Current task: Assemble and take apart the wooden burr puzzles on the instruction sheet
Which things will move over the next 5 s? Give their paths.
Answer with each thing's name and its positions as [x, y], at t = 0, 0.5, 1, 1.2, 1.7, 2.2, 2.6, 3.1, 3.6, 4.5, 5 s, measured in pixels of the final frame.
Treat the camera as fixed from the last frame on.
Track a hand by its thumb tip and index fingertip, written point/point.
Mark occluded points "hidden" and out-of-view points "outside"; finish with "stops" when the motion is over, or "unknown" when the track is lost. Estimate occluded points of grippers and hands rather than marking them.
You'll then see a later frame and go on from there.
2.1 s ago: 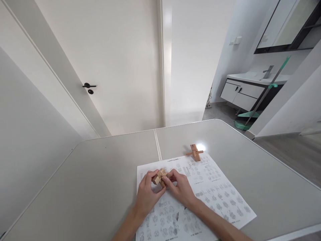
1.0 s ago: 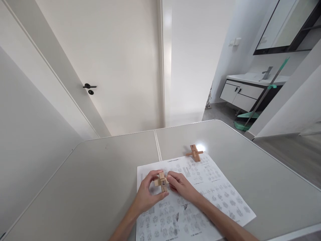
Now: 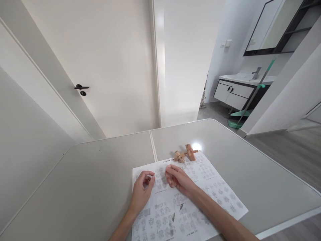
brown flat-slat wooden cross puzzle: [190, 152] [190, 152] [190, 152] [190, 152] [190, 152] [190, 152] [192, 149] [160, 178] [157, 183] stops
left hand: [155, 176]/[155, 177] [155, 177]/[155, 179] [156, 177]/[156, 180] [156, 177]/[156, 180] [153, 176]/[154, 179] [141, 170]/[142, 171] [142, 170]/[143, 172] [147, 175]/[150, 172] [163, 196]/[158, 170] stops
right hand: [167, 167]/[169, 173] [166, 169]/[168, 175] [166, 169]/[169, 175] [165, 169]/[169, 175] [178, 160]/[178, 168] [196, 149]/[198, 159] [195, 150]/[200, 157] [166, 172]/[174, 186] [163, 178]/[170, 191] [165, 177]/[164, 180] [164, 178]/[163, 179]

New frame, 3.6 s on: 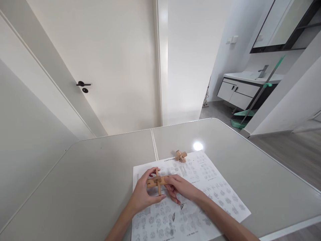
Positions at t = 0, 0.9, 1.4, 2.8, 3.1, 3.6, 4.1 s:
brown flat-slat wooden cross puzzle: [158, 182] [159, 181] [159, 181] [145, 173] [149, 173] [157, 178] [157, 178]
brown notched wooden slat: hidden hidden hidden [164, 180] [164, 185] [163, 188] [163, 188]
brown slotted wooden slat: hidden hidden hidden [147, 171] [149, 173] [159, 179] [164, 180]
left hand: [164, 196]/[159, 169] [165, 195]/[159, 171] [164, 198]/[158, 169] [142, 167]/[147, 172] [147, 168]/[152, 170] [156, 174]/[159, 175] [156, 174]/[160, 176]
right hand: [164, 178]/[171, 191] [166, 177]/[165, 180] [165, 178]/[164, 179] [165, 192]/[162, 169] [164, 195]/[157, 174] [160, 200]/[163, 162] [164, 190]/[163, 165]

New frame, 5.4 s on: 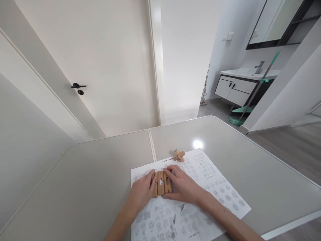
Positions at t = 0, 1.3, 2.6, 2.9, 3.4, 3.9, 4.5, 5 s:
light wooden block burr puzzle: [179, 155] [179, 155] [177, 155] [174, 158] [167, 173] stops
brown flat-slat wooden cross puzzle: [160, 183] [145, 170] [133, 174] stops
brown notched wooden slat: [161, 183] hidden hidden hidden [135, 174] stops
brown slotted wooden slat: [168, 182] hidden hidden hidden [143, 171] stops
left hand: [156, 178]/[157, 172] [147, 172]/[144, 162] [149, 174]/[152, 175] [153, 169]/[155, 167] [168, 183]/[172, 166] [173, 186]/[171, 167] [174, 182]/[169, 166] [174, 183]/[169, 166]
right hand: [166, 198]/[161, 171] [167, 200]/[163, 166] [178, 156]/[175, 159] [176, 161]/[176, 168] [171, 177]/[169, 187] [170, 178]/[170, 188] [169, 174]/[166, 175] [169, 174]/[166, 176]

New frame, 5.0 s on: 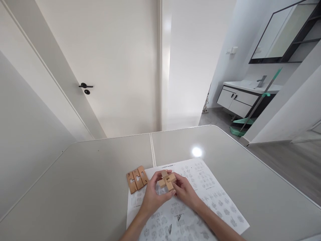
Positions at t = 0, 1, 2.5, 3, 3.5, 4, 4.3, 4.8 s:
light wooden block burr puzzle: [167, 180] [165, 178] [164, 178] [166, 183] [164, 185] [164, 189] [160, 184] [155, 174]
left hand: [174, 191]/[170, 173] [165, 184]/[166, 169] [166, 187]/[163, 171] [163, 194]/[163, 180] [166, 199]/[164, 176] [171, 198]/[171, 179] [167, 190]/[166, 174] [158, 175]/[157, 168]
right hand: [169, 181]/[166, 183] [174, 179]/[164, 178] [172, 176]/[176, 181] [176, 184]/[179, 186] [173, 186]/[177, 191] [171, 184]/[174, 192] [171, 181]/[173, 188] [171, 181]/[173, 188]

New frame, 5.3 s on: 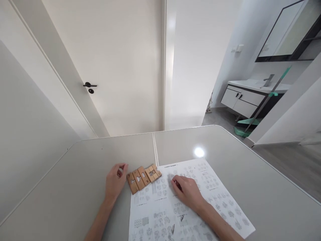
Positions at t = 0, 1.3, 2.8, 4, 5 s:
brown flat-slat wooden cross puzzle: [138, 180] [137, 180] [136, 176] [135, 192] [158, 203]
brown notched wooden slat: [138, 179] [137, 181] [135, 176] [133, 195] [161, 203]
brown slotted wooden slat: [144, 176] [143, 177] [141, 173] [138, 189] [168, 201]
left hand: [129, 165]/[128, 167] [146, 183]/[142, 169] [144, 179]/[138, 166] [143, 197]/[138, 180] [156, 218]/[157, 189]
right hand: [174, 181]/[175, 187] [174, 180]/[176, 187] [173, 181]/[176, 188] [173, 182]/[176, 189] [176, 220]/[167, 188]

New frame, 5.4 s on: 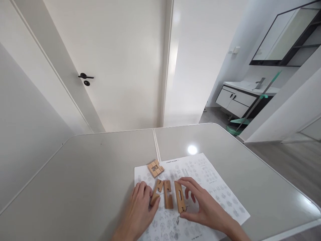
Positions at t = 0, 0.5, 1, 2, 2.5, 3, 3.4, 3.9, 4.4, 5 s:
brown flat-slat wooden cross puzzle: [157, 191] [170, 187] [178, 188] [173, 189] [173, 189] [158, 167] [162, 171] [164, 175] [167, 177] [192, 163]
brown notched wooden slat: [168, 194] [168, 194] [168, 194] [168, 194] [168, 194] [169, 195] [178, 173] [169, 177] hidden hidden
brown slotted wooden slat: [180, 197] [184, 187] [185, 188] [172, 191] [172, 190] [158, 169] [163, 172] [164, 177] hidden hidden
left hand: [157, 197]/[153, 202] [166, 188]/[162, 201] [174, 188]/[165, 196] [170, 190]/[168, 200] [170, 189]/[167, 199] [159, 173]/[160, 179] [163, 176]/[164, 184] [167, 181]/[164, 193] [171, 185]/[167, 199] [165, 180]/[168, 185]
right hand: [183, 215]/[177, 185] [186, 203]/[184, 173] [189, 205]/[183, 175] [176, 212]/[171, 179] [176, 210]/[170, 178] [169, 211]/[166, 182] [181, 178]/[179, 167] [170, 184]/[169, 168] [168, 186]/[170, 169] [190, 168]/[195, 157]

